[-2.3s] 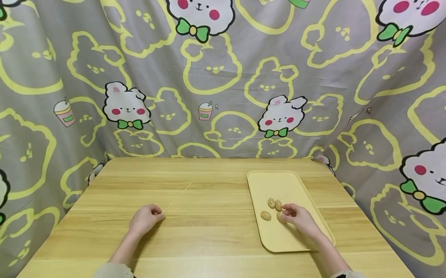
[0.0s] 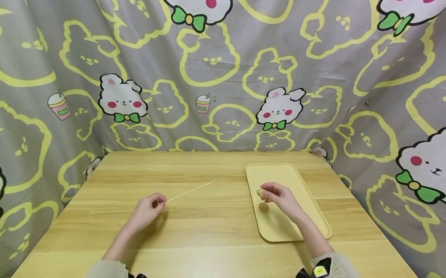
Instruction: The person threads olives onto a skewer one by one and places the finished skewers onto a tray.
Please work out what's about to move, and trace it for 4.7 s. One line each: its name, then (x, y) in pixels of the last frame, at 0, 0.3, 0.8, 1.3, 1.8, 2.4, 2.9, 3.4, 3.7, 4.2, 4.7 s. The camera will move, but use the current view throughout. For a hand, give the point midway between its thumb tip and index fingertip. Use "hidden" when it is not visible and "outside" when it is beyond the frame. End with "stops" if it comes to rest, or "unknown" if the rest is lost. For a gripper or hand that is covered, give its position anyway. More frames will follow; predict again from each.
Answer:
thin wooden skewer: (180, 195) (185, 200) (199, 202) (203, 202) (205, 204) (208, 202) (211, 201) (213, 201) (210, 200) (211, 195) (213, 194)
yellow-brown olive: (261, 192) (253, 192) (247, 195) (243, 196) (244, 199) (244, 198) (243, 198) (244, 199) (248, 198) (250, 191) (250, 191)
left hand: (164, 204) (169, 206) (182, 207) (184, 208) (185, 208) (188, 207) (192, 206) (194, 205) (191, 204) (189, 200) (189, 199)
right hand: (263, 191) (255, 190) (248, 192) (245, 195) (244, 199) (242, 198) (242, 198) (243, 198) (248, 199) (252, 192) (253, 192)

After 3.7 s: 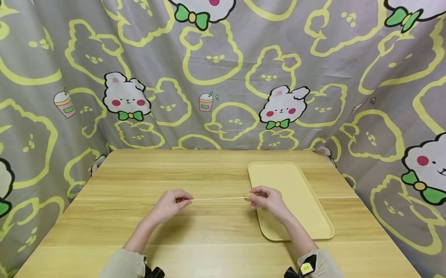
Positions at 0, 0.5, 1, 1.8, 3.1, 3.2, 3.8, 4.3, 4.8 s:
thin wooden skewer: (212, 198) (213, 193) (215, 193) (220, 193) (226, 192) (226, 192) (229, 191) (232, 191) (233, 192)
yellow-brown olive: (249, 197) (252, 190) (252, 190) (250, 189) (245, 190) (245, 190) (244, 189) (244, 190) (241, 191)
left hand: (193, 202) (191, 198) (191, 197) (194, 197) (198, 196) (198, 196) (203, 195) (206, 195) (207, 196)

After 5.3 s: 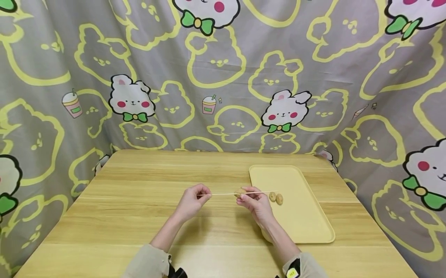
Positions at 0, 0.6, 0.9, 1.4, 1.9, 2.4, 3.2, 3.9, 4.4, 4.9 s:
yellow-brown olive: (240, 193) (237, 193) (236, 193) (235, 194) (234, 195) (233, 196) (229, 195) (226, 195) (225, 194) (221, 196)

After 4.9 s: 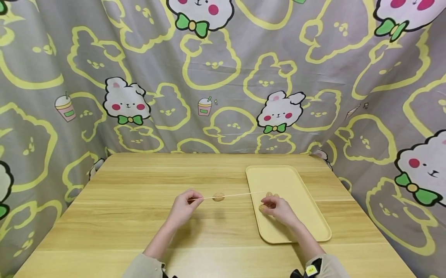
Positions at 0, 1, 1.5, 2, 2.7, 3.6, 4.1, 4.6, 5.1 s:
yellow-brown olive: (264, 208) (266, 197) (265, 197) (264, 198) (261, 198) (258, 196) (256, 197) (255, 196) (254, 192)
right hand: (263, 208) (265, 197) (264, 197) (264, 197) (262, 198) (257, 196) stops

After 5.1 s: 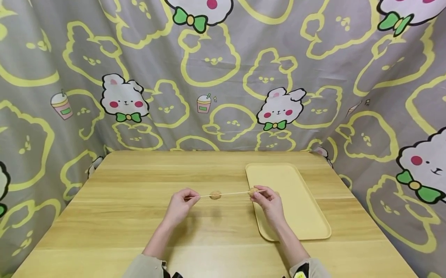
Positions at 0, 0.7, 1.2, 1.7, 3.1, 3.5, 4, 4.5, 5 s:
yellow-brown olive: (215, 195) (218, 197) (218, 197) (221, 196) (223, 199) (225, 199) (223, 198) (220, 195) (219, 196)
yellow-brown olive: (254, 192) (251, 193) (247, 193) (244, 194) (238, 197) (239, 197) (237, 196) (234, 193) (233, 194)
left hand: (199, 200) (202, 202) (203, 201) (204, 201) (207, 203) (209, 202) (209, 202) (206, 200) (203, 201)
right hand: (254, 192) (253, 193) (249, 193) (246, 193) (240, 197) (241, 197) (239, 196) (255, 193) (282, 188)

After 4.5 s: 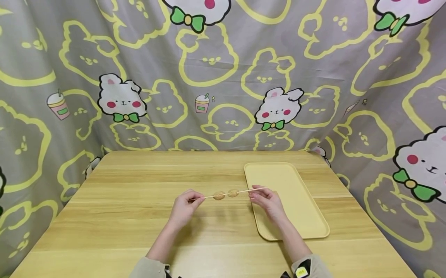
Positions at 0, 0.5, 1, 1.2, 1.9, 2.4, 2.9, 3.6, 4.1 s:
yellow-brown olive: (233, 193) (232, 194) (231, 195) (230, 195) (229, 196) (229, 196) (229, 198) (228, 201) (230, 202)
yellow-brown olive: (275, 194) (275, 194) (275, 194) (275, 196) (272, 197) (272, 197) (269, 194) (264, 199) (259, 200)
yellow-brown olive: (268, 194) (268, 194) (268, 194) (268, 194) (256, 188) (252, 180) stops
right hand: (254, 193) (281, 187) (278, 193) (276, 194) (273, 197) (272, 196) (268, 195) (264, 199) (258, 201)

